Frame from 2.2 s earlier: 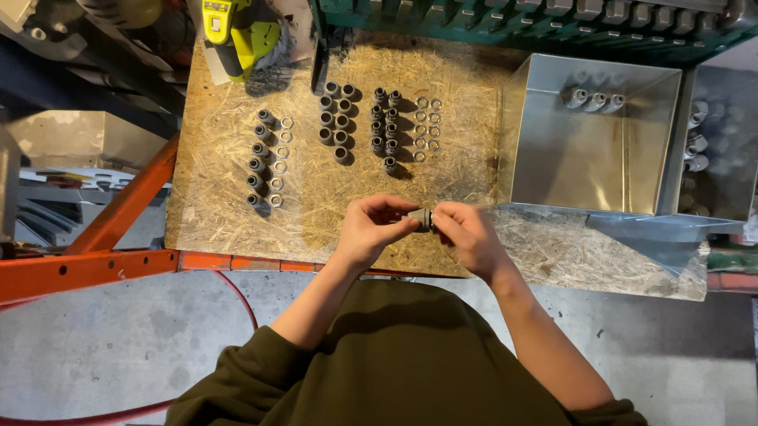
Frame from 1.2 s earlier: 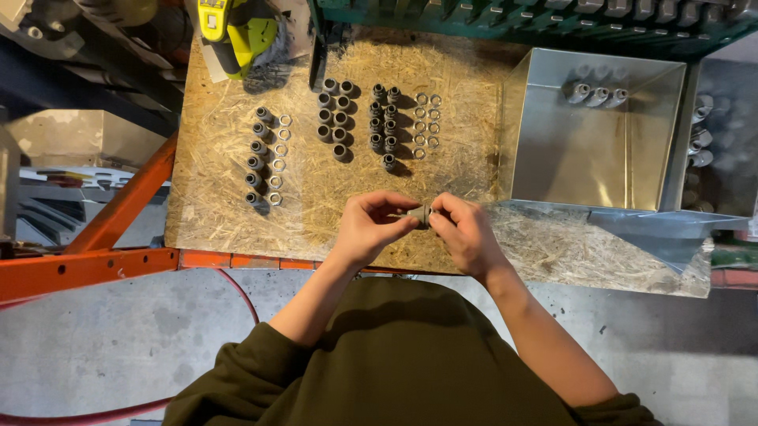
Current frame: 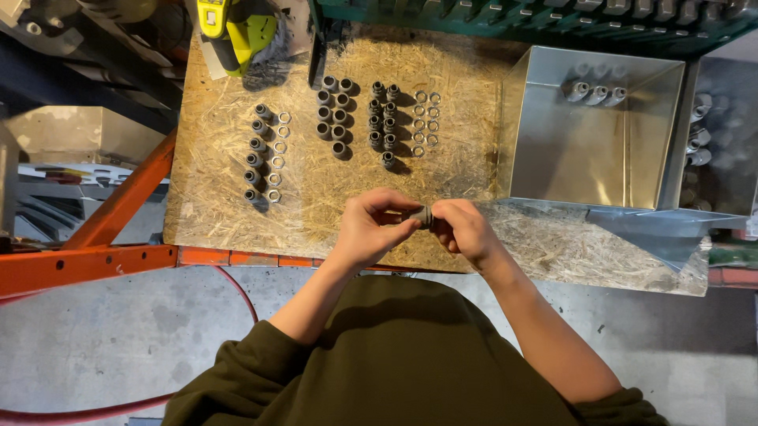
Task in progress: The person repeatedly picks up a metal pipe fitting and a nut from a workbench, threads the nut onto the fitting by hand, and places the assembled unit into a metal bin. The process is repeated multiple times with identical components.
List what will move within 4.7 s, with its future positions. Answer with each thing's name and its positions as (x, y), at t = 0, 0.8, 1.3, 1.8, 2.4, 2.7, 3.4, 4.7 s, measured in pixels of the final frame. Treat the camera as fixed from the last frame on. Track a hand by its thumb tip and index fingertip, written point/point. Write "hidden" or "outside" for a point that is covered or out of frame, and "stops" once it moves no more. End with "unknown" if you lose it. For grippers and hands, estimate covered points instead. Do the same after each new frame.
gray fitting assembled with nut: (422, 218) (439, 202) (570, 130) (568, 92) (561, 92) stops
gray threaded fitting body: (388, 160) (388, 160) (388, 160) (388, 160) (388, 160) (388, 160) (388, 160) (406, 178)
left hand: (422, 223)/(417, 204) (416, 204)/(412, 194) (412, 208)/(413, 200) (409, 226)/(418, 205) (404, 231)/(415, 206) (407, 231)/(415, 206) (383, 215)/(383, 197) (357, 162)/(339, 156)
right hand: (433, 210)/(433, 228) (430, 219)/(437, 193) (543, 145)/(562, 131) (548, 105)/(565, 92) (547, 105)/(560, 94) (550, 111)/(570, 90) (432, 181)/(433, 168) (407, 189)/(412, 168)

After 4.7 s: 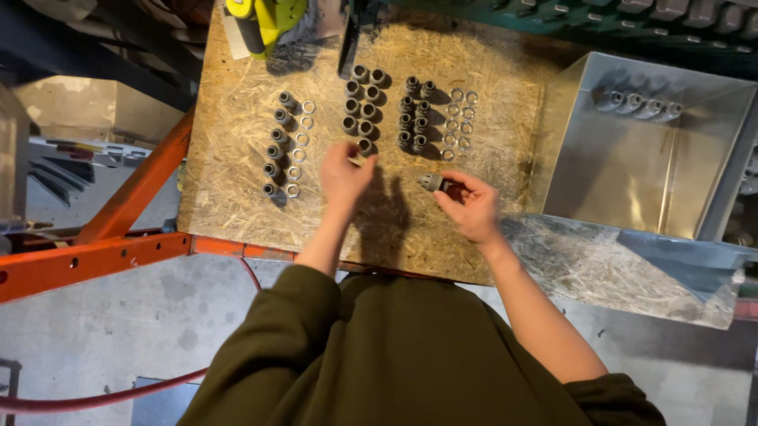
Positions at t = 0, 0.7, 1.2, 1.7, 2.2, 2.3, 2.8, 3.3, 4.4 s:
gray threaded fitting body: (434, 182) (441, 196) (446, 210) (444, 222) (453, 217) (454, 217) (447, 221) (451, 212) (453, 219)
gray cap nut: (365, 147) (409, 187) (430, 207) (429, 220) (438, 220) stops
left hand: (381, 159)/(363, 151) (414, 199)/(408, 174) (430, 216)/(424, 197) (431, 204)/(423, 216) (440, 233)/(439, 205) (441, 231)/(440, 208) (433, 214)/(428, 203) (443, 232)/(436, 198) (439, 229)/(436, 202)
right hand: (434, 195)/(442, 172) (441, 210)/(452, 188) (441, 223)/(447, 202) (448, 233)/(447, 221) (449, 230)/(457, 207) (450, 232)/(458, 208) (443, 235)/(451, 213) (450, 218)/(451, 205) (453, 225)/(458, 216)

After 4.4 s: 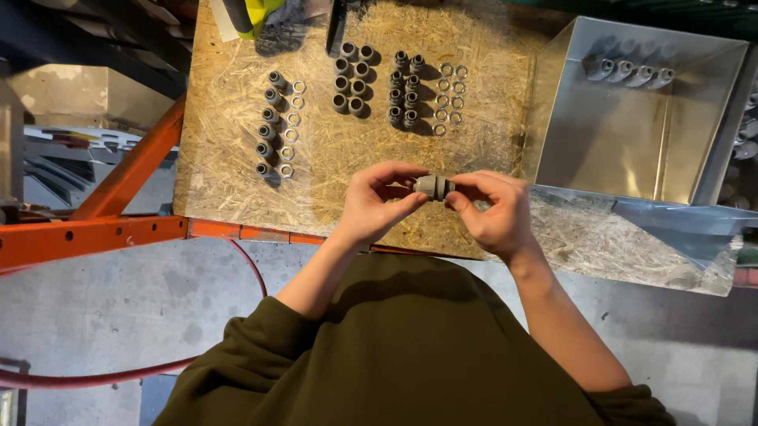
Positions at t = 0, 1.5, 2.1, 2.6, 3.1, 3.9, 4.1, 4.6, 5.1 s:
right hand: (444, 193)/(448, 184) (449, 194)/(449, 212) (442, 189)/(445, 215) (438, 192)/(441, 217) (441, 188)/(440, 210) (433, 189)/(441, 199) (432, 178)/(441, 212) (436, 180)/(441, 213) (434, 179)/(439, 220)

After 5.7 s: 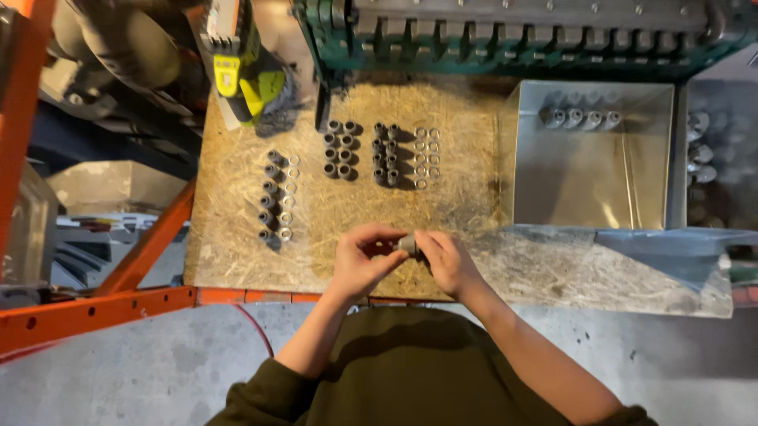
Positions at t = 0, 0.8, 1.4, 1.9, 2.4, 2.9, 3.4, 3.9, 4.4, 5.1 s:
gray threaded fitting body: (417, 245) (419, 243) (414, 239) (400, 234) (398, 233) (408, 230) (413, 229) (407, 231) (408, 236) (412, 235)
gray cap nut: (406, 244) (406, 243) (400, 238) (388, 235) (386, 235) (396, 230) (402, 229) (399, 232) (399, 237) (403, 237)
thin metal locknut: (420, 183) (420, 183) (420, 183) (420, 183) (417, 187) (407, 226) (411, 227) (401, 231) stops
left hand: (410, 256)/(403, 232) (410, 254)/(403, 233) (405, 248)/(397, 228) (389, 241)/(382, 224) (385, 240)/(379, 226) (397, 232)/(393, 221) (406, 229)/(402, 221) (399, 225)/(398, 226) (396, 225)/(394, 235) (398, 226)/(401, 232)
right hand: (416, 230)/(416, 256) (413, 243)/(421, 256) (430, 227)/(426, 242) (420, 198)/(417, 188) (415, 196)/(420, 195) (411, 237)/(413, 218) (416, 235)/(417, 220) (420, 230)/(406, 229) (412, 240)/(409, 230) (407, 243)/(411, 226)

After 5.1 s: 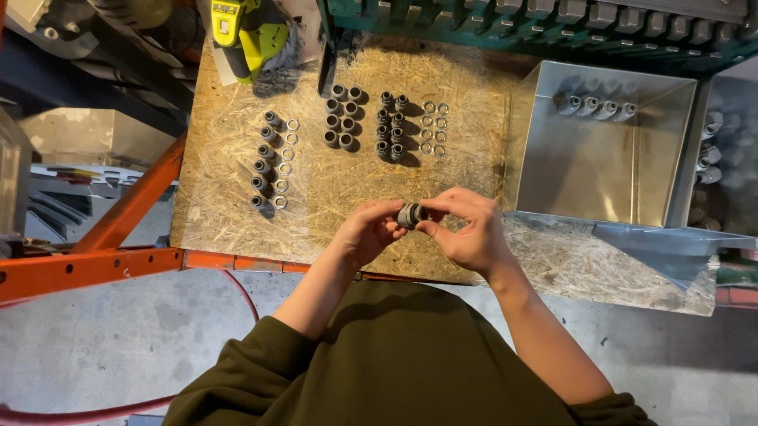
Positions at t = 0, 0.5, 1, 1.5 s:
left hand: (402, 204)/(404, 210) (415, 217)/(410, 199) stops
right hand: (414, 223)/(420, 205) (425, 199)/(436, 223) (428, 220)/(433, 198) (428, 216)/(427, 205)

